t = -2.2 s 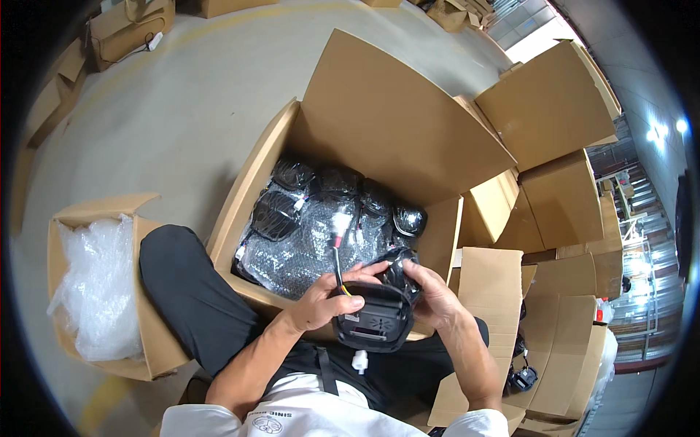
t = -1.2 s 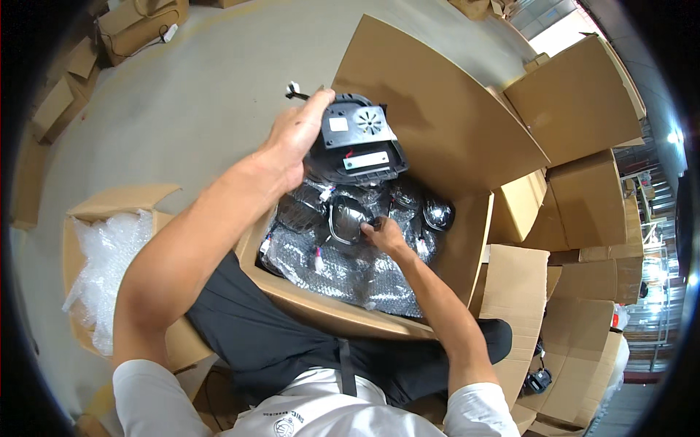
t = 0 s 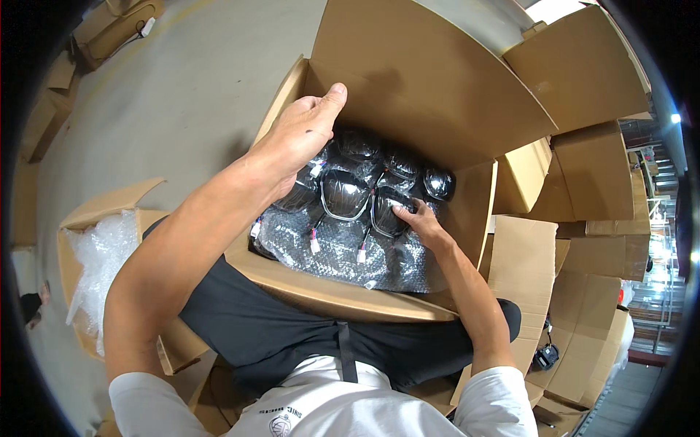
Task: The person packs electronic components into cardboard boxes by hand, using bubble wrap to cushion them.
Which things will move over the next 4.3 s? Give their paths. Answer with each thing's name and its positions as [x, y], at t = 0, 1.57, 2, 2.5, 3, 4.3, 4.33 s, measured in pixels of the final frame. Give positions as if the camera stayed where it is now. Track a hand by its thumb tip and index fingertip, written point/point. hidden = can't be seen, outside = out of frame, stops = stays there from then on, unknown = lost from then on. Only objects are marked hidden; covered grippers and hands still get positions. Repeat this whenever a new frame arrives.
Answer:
black plastic-wrapped lamp unit with wire connector: hidden hidden [556, 296] [630, 231] [555, 155] [434, 231] [434, 231]
black plastic-wrapped lamp unit with wire connector: hidden hidden hidden [589, 277] [359, 120] [382, 155] [394, 159]
left hand: [348, 83]/[326, 108] [381, 324]/[381, 305] [388, 324]/[383, 304] [536, 307]/[563, 246] [379, 120]/[363, 103] [394, 124]/[389, 133] [393, 123]/[392, 136]

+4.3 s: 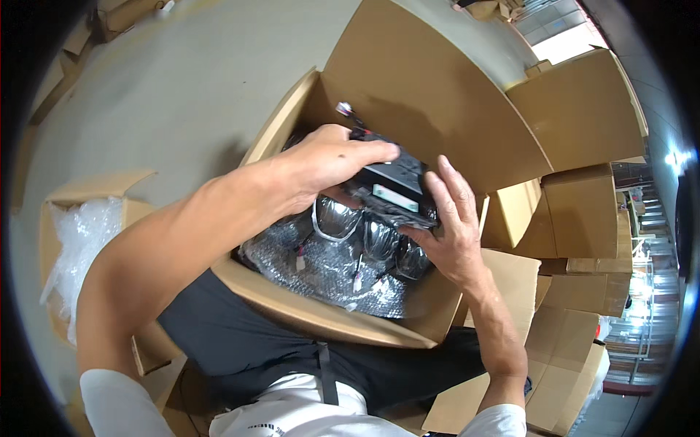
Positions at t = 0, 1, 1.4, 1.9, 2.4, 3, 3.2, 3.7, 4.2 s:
black plastic-wrapped lamp unit with wire connector: [392, 186] [278, 243] [270, 247] stops
black plastic-wrapped lamp unit with wire connector: hidden hidden hidden [485, 300] [477, 306] [528, 324] [553, 332] [424, 259] [399, 274]
black plastic-wrapped lamp unit with wire connector: hidden hidden hidden hidden hidden [543, 321] [572, 323] [453, 198] [435, 202]
left hand: [397, 150]/[392, 161] [385, 154]/[358, 118] [342, 265]/[340, 248] [361, 344]/[366, 321] [360, 346]/[364, 320] [359, 346]/[365, 321] [374, 348]/[384, 321] [448, 199]/[436, 191] [430, 186]/[416, 192]
right hand: [415, 225]/[431, 174] [293, 255]/[306, 245] [536, 296]/[545, 276] [497, 312]/[501, 313] [494, 298]/[499, 300] [540, 323]/[537, 320] [567, 332]/[562, 322] [474, 240]/[451, 209] [419, 273]/[428, 242]

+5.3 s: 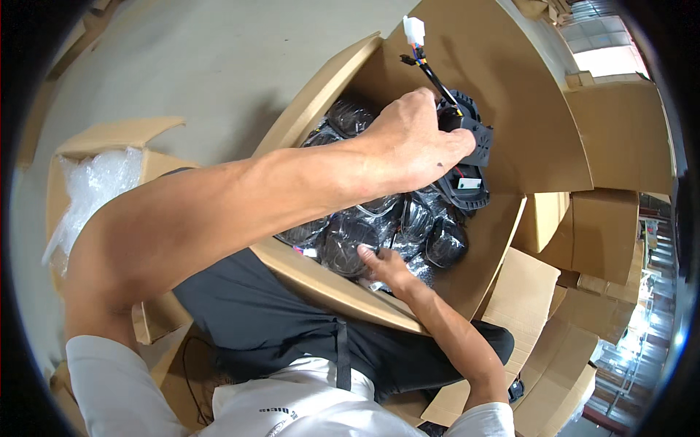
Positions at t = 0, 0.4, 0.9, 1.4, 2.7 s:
black plastic-wrapped lamp unit with wire connector: [459, 151] [445, 193] [427, 241] [402, 270] [398, 275]
left hand: [463, 137]/[434, 152] [459, 157]/[438, 173] [415, 267]/[397, 269] [366, 289]/[359, 279] [364, 321]/[379, 295]
right hand: [361, 245]/[364, 261] [445, 231]/[493, 186] [456, 238]/[435, 233] [419, 270]/[421, 269] [482, 325]/[486, 330]

